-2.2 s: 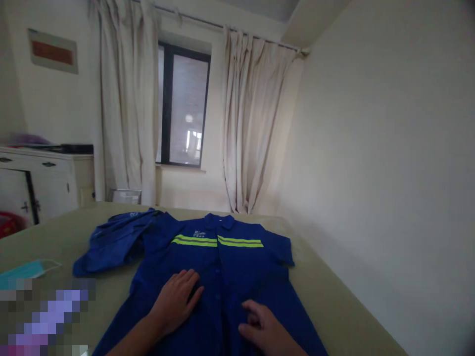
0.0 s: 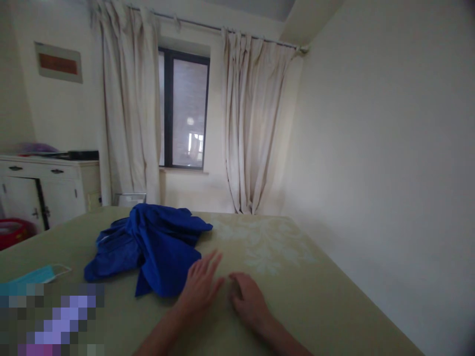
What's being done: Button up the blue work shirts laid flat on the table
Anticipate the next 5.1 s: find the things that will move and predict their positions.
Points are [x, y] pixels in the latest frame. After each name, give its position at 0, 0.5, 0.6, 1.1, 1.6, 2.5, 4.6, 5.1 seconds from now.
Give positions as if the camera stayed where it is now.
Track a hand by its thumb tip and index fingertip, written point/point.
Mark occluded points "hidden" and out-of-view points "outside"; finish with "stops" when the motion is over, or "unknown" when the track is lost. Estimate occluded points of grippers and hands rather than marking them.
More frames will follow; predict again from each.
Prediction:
blue work shirt with reflective stripes: [165, 247] [165, 247] [165, 247] [163, 241] [219, 275] [269, 302] [283, 280] [275, 290]
left hand: [219, 278]/[222, 257] [223, 297]/[240, 277] [222, 297]/[237, 278] [182, 264]/[185, 263] [209, 333]/[237, 315] [210, 292]/[216, 270] [262, 262]/[258, 247] [224, 230]/[228, 223]
right hand: [235, 296]/[229, 279] [231, 296]/[221, 283] [231, 298]/[220, 284] [232, 298]/[226, 288] [257, 264]/[251, 257] unknown

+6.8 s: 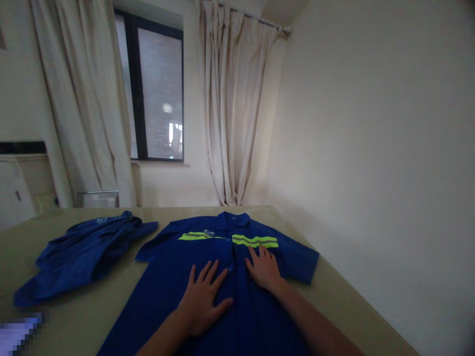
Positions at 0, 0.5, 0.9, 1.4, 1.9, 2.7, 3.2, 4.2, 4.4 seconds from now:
blue work shirt with reflective stripes: [226, 282] [210, 265] [209, 261] [207, 259] [208, 264] [207, 267] [205, 266] stops
left hand: [232, 301]/[229, 270] [212, 258]/[208, 245] [220, 290]/[221, 273] [212, 302]/[217, 281] [227, 340]/[226, 312] [216, 306]/[222, 306] [215, 314]/[221, 315] [216, 312]/[222, 311] [219, 309]/[221, 310]
right hand: [247, 259]/[250, 247] [218, 281]/[228, 265] [222, 255]/[227, 245] [231, 268]/[236, 272] [242, 302]/[242, 295] [234, 292]/[233, 282] [229, 305]/[223, 297] [227, 306]/[221, 309] [227, 304]/[221, 308]

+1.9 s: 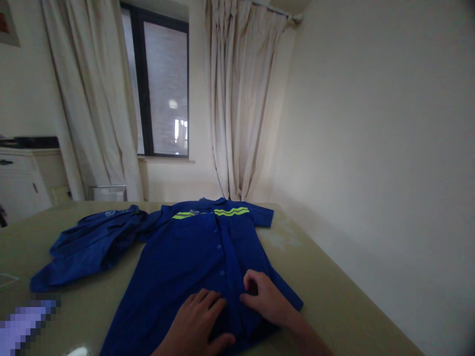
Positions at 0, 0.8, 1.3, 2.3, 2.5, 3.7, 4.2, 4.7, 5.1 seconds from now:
left hand: [230, 334]/[229, 307] [220, 301]/[226, 301] [219, 309]/[225, 310] [219, 307]/[226, 306] [222, 303]/[225, 305] [221, 301]/[227, 307] [216, 329]/[226, 321] [232, 335]/[234, 343] [244, 346]/[239, 352]
right hand: [246, 298]/[245, 291] [238, 288]/[236, 278] [232, 300]/[226, 293] [230, 301]/[225, 304] [231, 300]/[225, 303] [227, 297]/[231, 298] [227, 294]/[231, 305] [217, 294]/[226, 281] [223, 293]/[225, 275]

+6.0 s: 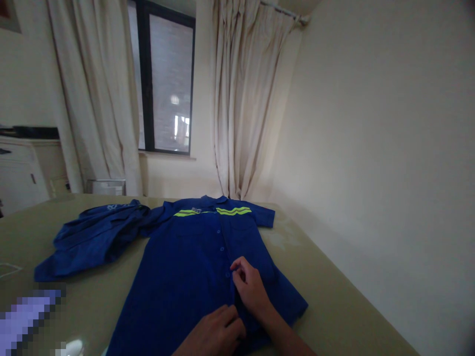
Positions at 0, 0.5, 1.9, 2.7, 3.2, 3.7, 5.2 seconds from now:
left hand: [235, 332]/[241, 337] [223, 304]/[230, 284] [219, 285]/[224, 283] [227, 273]/[227, 276] [229, 281]/[234, 271] [224, 281]/[231, 280] [224, 275]/[226, 278]
right hand: [234, 274]/[231, 271] [241, 267]/[241, 259] [239, 278]/[233, 278] [236, 276]/[235, 276] [228, 277]/[231, 276] [238, 273]/[237, 277] [231, 277]/[230, 279]

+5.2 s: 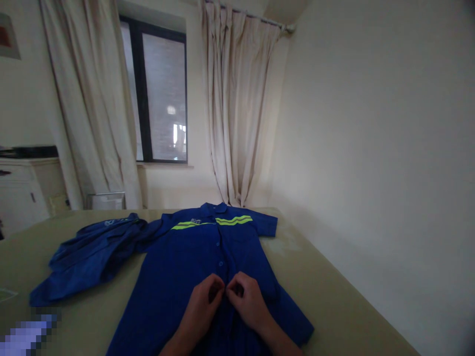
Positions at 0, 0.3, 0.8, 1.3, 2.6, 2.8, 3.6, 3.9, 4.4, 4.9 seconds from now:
blue work shirt with reflective stripes: [212, 269] [212, 272] [211, 275] [215, 291] [214, 284] [215, 284] [215, 286] [215, 288] [215, 296] [217, 294]
left hand: [222, 288]/[224, 291] [220, 292]/[228, 290] [215, 289]/[220, 286] [213, 342]/[218, 306] [217, 288]/[222, 292] [216, 288]/[221, 293] [215, 293]/[224, 287] [216, 284]/[221, 290] [214, 318]/[219, 291] [217, 285]/[218, 283]
right hand: [230, 291]/[228, 293] [227, 286]/[227, 290] [230, 291]/[222, 284] [218, 288]/[222, 281] [226, 290]/[221, 291] [225, 292]/[222, 291] [225, 283]/[223, 288] [226, 279]/[222, 286] [217, 278]/[225, 274] [233, 272]/[228, 271]

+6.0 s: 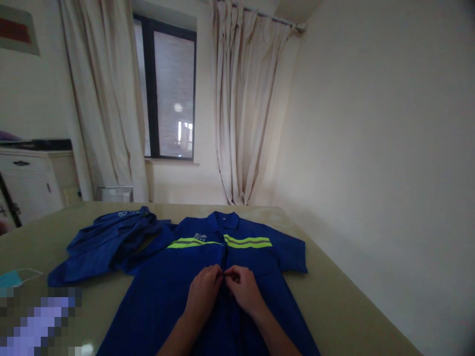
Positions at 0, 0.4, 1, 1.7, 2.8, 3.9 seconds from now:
left hand: [218, 275]/[221, 278] [222, 273]/[224, 277] [220, 278]/[225, 281] [219, 272]/[218, 267] [218, 265]/[224, 263] [218, 262]/[224, 261]
right hand: [226, 276]/[221, 276] [228, 277]/[225, 279] [229, 274]/[226, 279] [237, 265]/[230, 257] [229, 267]/[224, 261] [226, 263]/[222, 263]

